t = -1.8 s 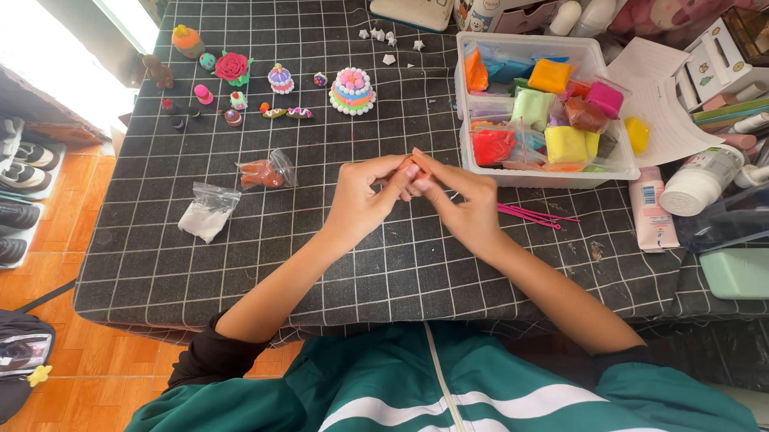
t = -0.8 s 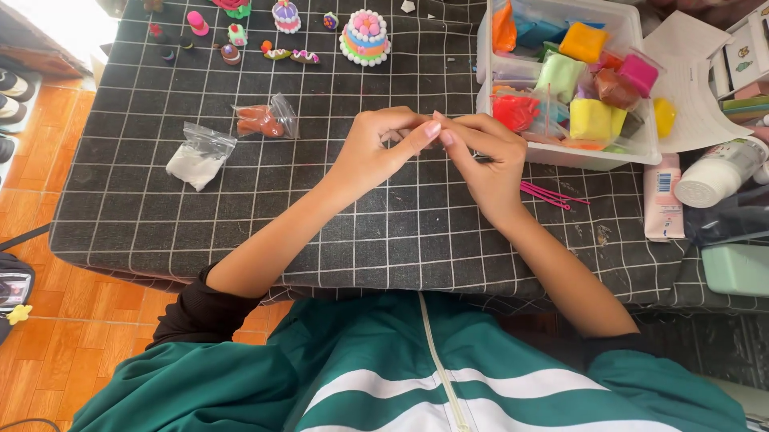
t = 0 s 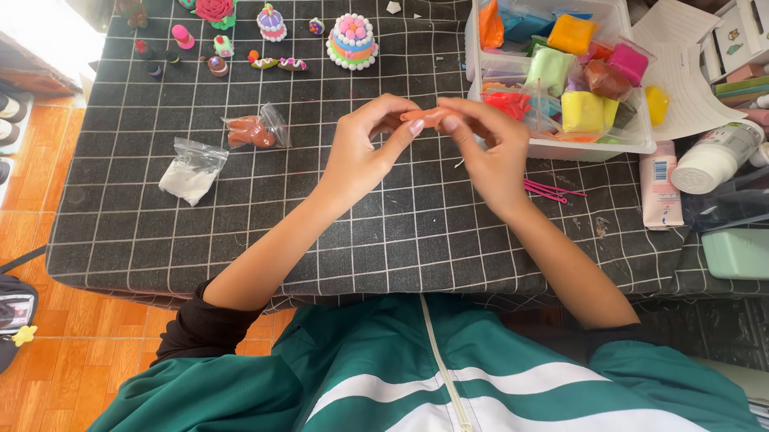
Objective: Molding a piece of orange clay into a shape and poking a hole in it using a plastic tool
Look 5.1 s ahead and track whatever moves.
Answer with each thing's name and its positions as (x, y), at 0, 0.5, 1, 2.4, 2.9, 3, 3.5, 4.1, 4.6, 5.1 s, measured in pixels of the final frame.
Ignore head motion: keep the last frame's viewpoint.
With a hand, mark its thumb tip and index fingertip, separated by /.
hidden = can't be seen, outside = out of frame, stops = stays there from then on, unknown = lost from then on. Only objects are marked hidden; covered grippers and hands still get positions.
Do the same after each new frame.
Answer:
left hand: (423, 123)/(425, 111) (436, 124)/(436, 104) (414, 123)/(415, 136) (428, 137)/(439, 137) (432, 131)/(436, 149) (442, 163)/(449, 126) (393, 142)/(445, 117) (371, 146)/(411, 134) (316, 143)/(367, 99) (367, 146)/(403, 79)
right hand: (444, 116)/(442, 99) (435, 126)/(441, 115) (437, 120)/(437, 115) (427, 140)/(425, 124) (436, 125)/(409, 85) (439, 102)/(405, 73) (428, 186)/(396, 115) (394, 203)/(395, 147) (390, 255)/(360, 168) (420, 231)/(399, 120)

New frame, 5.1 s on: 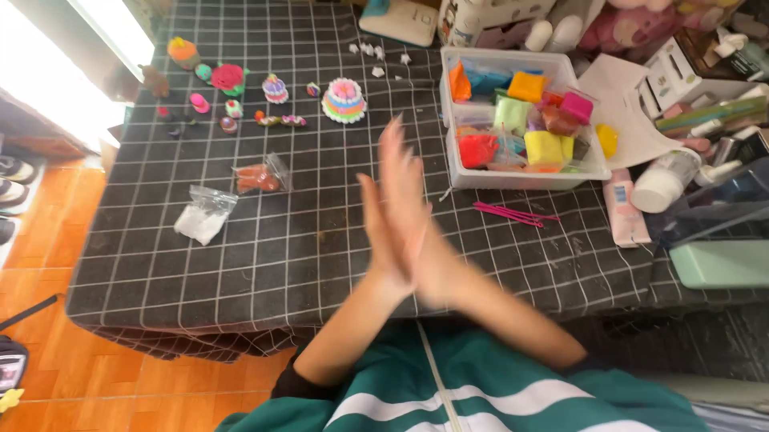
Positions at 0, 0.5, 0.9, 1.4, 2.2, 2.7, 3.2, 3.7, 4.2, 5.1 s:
piece of orange clay: hidden (415, 246) (418, 238) (400, 214) (423, 191) (424, 205) (431, 206) (403, 231) (422, 243) hidden
left hand: (362, 179)/(388, 127) (352, 211)/(369, 140) (366, 230)/(363, 132) (368, 170)/(380, 132) (446, 205)/(429, 169) (438, 203)/(445, 196) (440, 208)/(440, 177) (356, 191)/(356, 136) (399, 209)/(432, 182) (359, 187)/(388, 159)
right hand: (409, 244)/(387, 158) (461, 181)/(420, 131) (446, 221)/(405, 162) (514, 165)/(484, 113) (426, 207)/(435, 199) (417, 221)/(413, 186) (470, 150)/(414, 137) (432, 242)/(407, 159) (463, 266)/(420, 154) (410, 281)/(384, 185)

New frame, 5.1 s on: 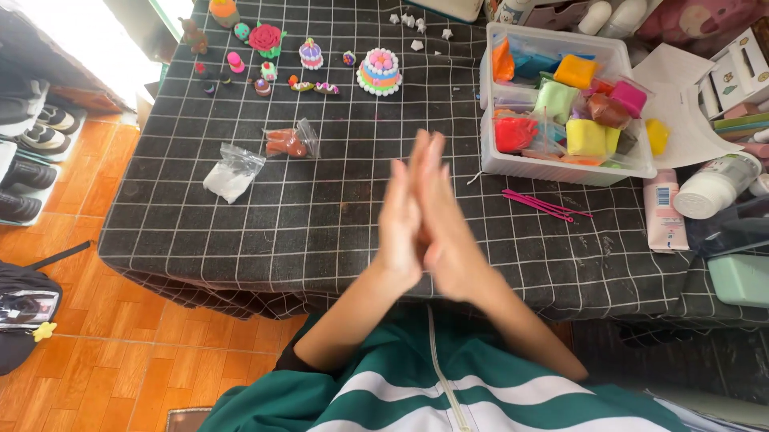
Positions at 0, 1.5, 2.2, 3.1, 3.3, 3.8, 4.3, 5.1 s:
piece of orange clay: hidden (451, 232) hidden hidden (437, 219) (432, 193) hidden hidden
left hand: (393, 156)/(424, 133) (442, 179)/(453, 127) (446, 180)/(450, 137) (418, 147)/(429, 127) (410, 153)/(429, 138) (400, 149)/(419, 132) (385, 67)/(429, 38) (408, 82)/(444, 68)
right hand: (438, 255)/(420, 156) (519, 220)/(465, 149) (549, 146)/(524, 88) (456, 240)/(492, 145) (444, 201)/(489, 135) (437, 178)/(443, 109) (439, 101)/(433, 44) (413, 107)/(423, 62)

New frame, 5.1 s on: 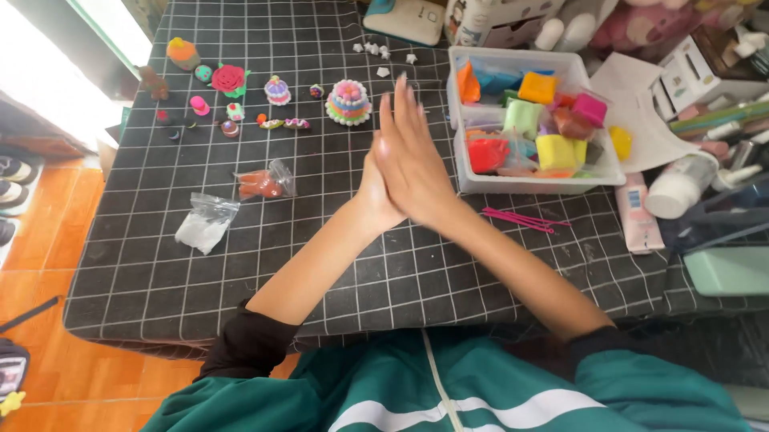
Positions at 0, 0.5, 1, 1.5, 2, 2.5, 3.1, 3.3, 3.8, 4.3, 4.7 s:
piece of orange clay: hidden hidden hidden (394, 167) (381, 180) (391, 166) (383, 167) (380, 168) (418, 137) (422, 130) (434, 147)
left hand: (373, 125)/(406, 107) (361, 150)/(369, 95) (353, 122)/(399, 110) (349, 112)/(401, 101) (325, 131)/(321, 58) (369, 119)/(362, 64) (355, 109)/(356, 72) (352, 113)/(346, 66) (359, 113)/(366, 83) (422, 128)/(424, 111) (440, 139)/(441, 136)
right hand: (379, 151)/(384, 107) (396, 142)/(394, 109) (368, 185)/(349, 130) (402, 111)/(399, 58) (426, 116)/(392, 77) (451, 90)/(400, 64) (397, 117)/(364, 94) (380, 128)/(355, 104) (397, 139)/(410, 119) (420, 139)/(425, 109) (422, 157)/(427, 125)

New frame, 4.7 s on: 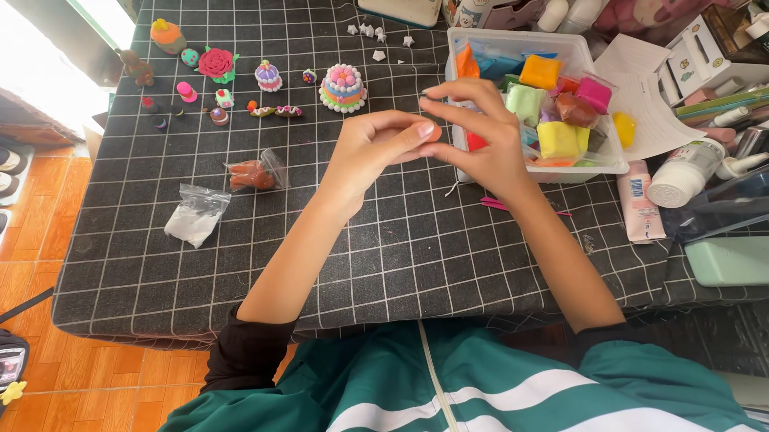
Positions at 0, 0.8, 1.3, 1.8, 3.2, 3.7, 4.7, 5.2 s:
piece of orange clay: (429, 132) (423, 147) (431, 143) (426, 132) (425, 124) (421, 146) (428, 133) (431, 130)
left hand: (435, 124)/(436, 121) (438, 156)/(436, 146) (441, 147)/(441, 140) (437, 140)/(436, 126) (433, 134)/(428, 105) (426, 152)/(431, 135) (415, 138)/(417, 93) (409, 132)/(420, 96)
right hand: (417, 143)/(421, 108) (415, 154)/(416, 125) (415, 157)/(427, 114) (418, 144)/(429, 113) (435, 131)/(430, 117) (432, 146)/(415, 145) (434, 131)/(423, 119) (434, 136)/(433, 114)

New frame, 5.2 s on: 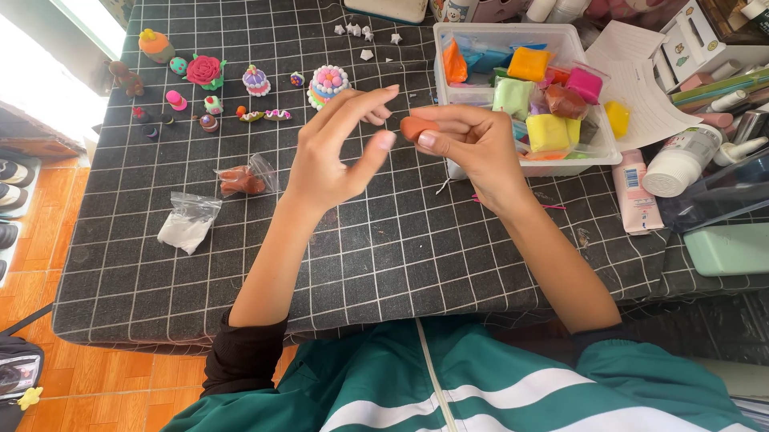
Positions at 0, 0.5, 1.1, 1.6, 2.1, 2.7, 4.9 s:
piece of orange clay: (417, 128) (409, 139) (406, 150) (442, 118) (454, 124) (437, 127) hidden
left hand: (389, 133)/(398, 96) (411, 145)/(415, 128) (410, 152)/(415, 148) (356, 96)/(345, 107) (354, 88)/(365, 129) (377, 111)/(396, 115) (307, 107)/(345, 78)
right hand: (419, 135)/(418, 112) (419, 137)/(412, 126) (418, 151)/(415, 141) (447, 100)/(432, 122) (463, 90)/(441, 126) (446, 111)/(424, 98) (318, 168)/(306, 97)

